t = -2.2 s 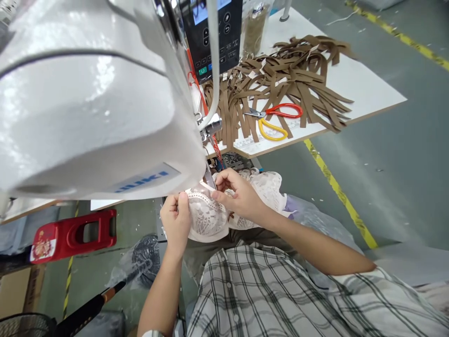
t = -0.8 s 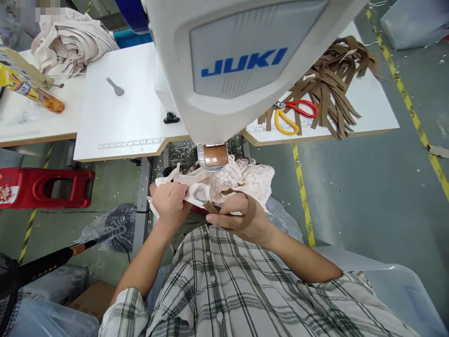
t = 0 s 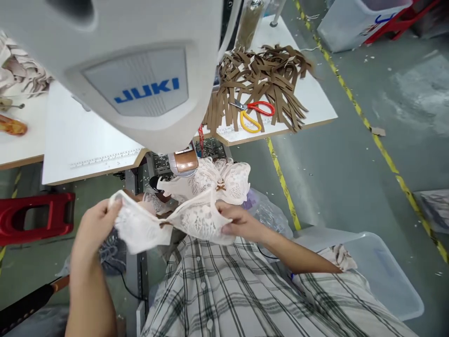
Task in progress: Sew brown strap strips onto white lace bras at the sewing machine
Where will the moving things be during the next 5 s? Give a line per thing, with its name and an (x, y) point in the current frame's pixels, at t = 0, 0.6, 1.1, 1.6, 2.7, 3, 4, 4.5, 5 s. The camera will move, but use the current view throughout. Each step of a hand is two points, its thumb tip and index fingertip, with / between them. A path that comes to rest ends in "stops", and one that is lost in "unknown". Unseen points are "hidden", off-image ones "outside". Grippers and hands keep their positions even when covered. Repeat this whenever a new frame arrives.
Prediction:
white lace bra: (179, 221) (218, 222) (205, 223) (215, 226) (210, 209) (203, 199) (195, 191) (196, 189) (199, 187)
brown strap strip: hidden hidden (224, 81) (227, 161) (213, 188) (199, 156) hidden hidden hidden
left hand: (126, 205)/(124, 212) (208, 190)/(204, 207) (193, 193)/(189, 208) (212, 200)/(206, 198) (202, 200)/(202, 204) (191, 186)/(199, 175) (181, 166)/(188, 160) stops
right hand: (216, 232)/(213, 232) (221, 95)/(223, 99) (235, 64)/(228, 76) (222, 152)/(224, 161) (206, 182)/(203, 185) (200, 144)/(197, 147) unknown

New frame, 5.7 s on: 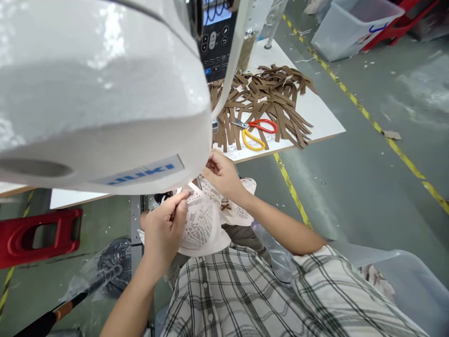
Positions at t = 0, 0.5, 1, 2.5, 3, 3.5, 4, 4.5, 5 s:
white lace bra: (205, 221) (206, 219) (204, 221) (207, 211) (212, 209) (216, 209) (213, 211) (206, 214) (204, 213)
brown strap strip: (199, 182) (198, 181) (198, 181) hidden hidden hidden (202, 175) stops
left hand: (183, 202)/(188, 194) (180, 205)/(184, 197) (177, 205)/(181, 195) (200, 208)/(192, 187) (199, 207)/(191, 188) (203, 207)/(193, 185) (198, 207)/(185, 187) (177, 196)/(180, 203) (176, 196)/(180, 205)
right hand: (198, 167)/(199, 165) (204, 183)/(206, 183) (204, 187)/(205, 187) unknown

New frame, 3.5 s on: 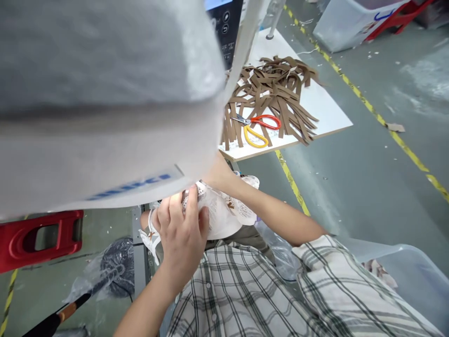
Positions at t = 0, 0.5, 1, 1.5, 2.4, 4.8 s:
white lace bra: (219, 212) (215, 214) (208, 216) (206, 216) (249, 251) hidden
brown strap strip: hidden (203, 175) (202, 172) (201, 173) (220, 200) hidden
left hand: (204, 209)/(194, 187) (200, 210)/(185, 190) (177, 198)/(181, 206) (176, 199)/(180, 208) (208, 211)/(229, 213) unknown
right hand: (189, 160)/(182, 157) (207, 189)/(209, 183) (208, 193)/(209, 192) (208, 196)/(208, 191) (232, 234)/(222, 229) unknown

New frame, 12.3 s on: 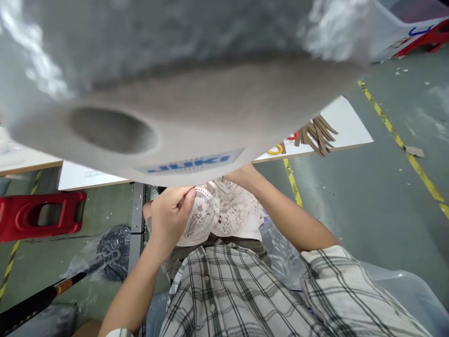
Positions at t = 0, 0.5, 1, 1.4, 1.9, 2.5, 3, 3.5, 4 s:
white lace bra: (214, 212) (217, 212) (220, 212) (216, 211) (218, 211) (214, 215) (215, 228) (199, 237) (204, 236)
brown strap strip: hidden hidden hidden hidden (214, 176) (217, 186) (220, 194) (219, 243) (219, 234)
left hand: (192, 191)/(198, 187) (193, 190)/(198, 185) (192, 191)/(197, 185) (189, 191)/(195, 187) (188, 191)/(194, 186) (184, 193)/(190, 188) (207, 225)/(208, 211) (191, 224)/(182, 239) (197, 234)/(201, 233)

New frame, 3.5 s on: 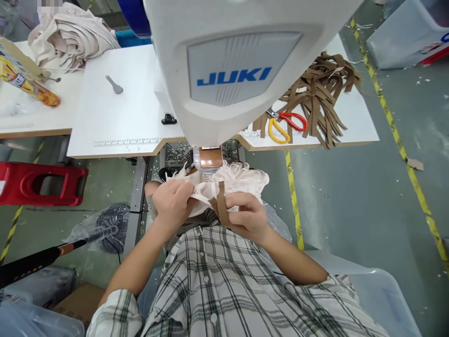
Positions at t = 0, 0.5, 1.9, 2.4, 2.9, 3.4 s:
white lace bra: (203, 198) (208, 199) (218, 222) (224, 213) (224, 232) (220, 229)
brown strap strip: (222, 205) (223, 197) (196, 173) (194, 167) (204, 183) (188, 179)
brown strap strip: hidden hidden (272, 91) (262, 81) (254, 171) (235, 178)
left hand: (198, 187)/(188, 200) (201, 197)/(205, 198) (216, 195)/(211, 205) (211, 185)/(205, 199) (234, 210)/(227, 206) (228, 200)/(219, 216)
right hand: (222, 217)/(224, 227) (223, 201)/(224, 201) (268, 89)/(266, 88) (272, 63)/(260, 73) (247, 176)/(246, 171) (232, 184)/(224, 187)

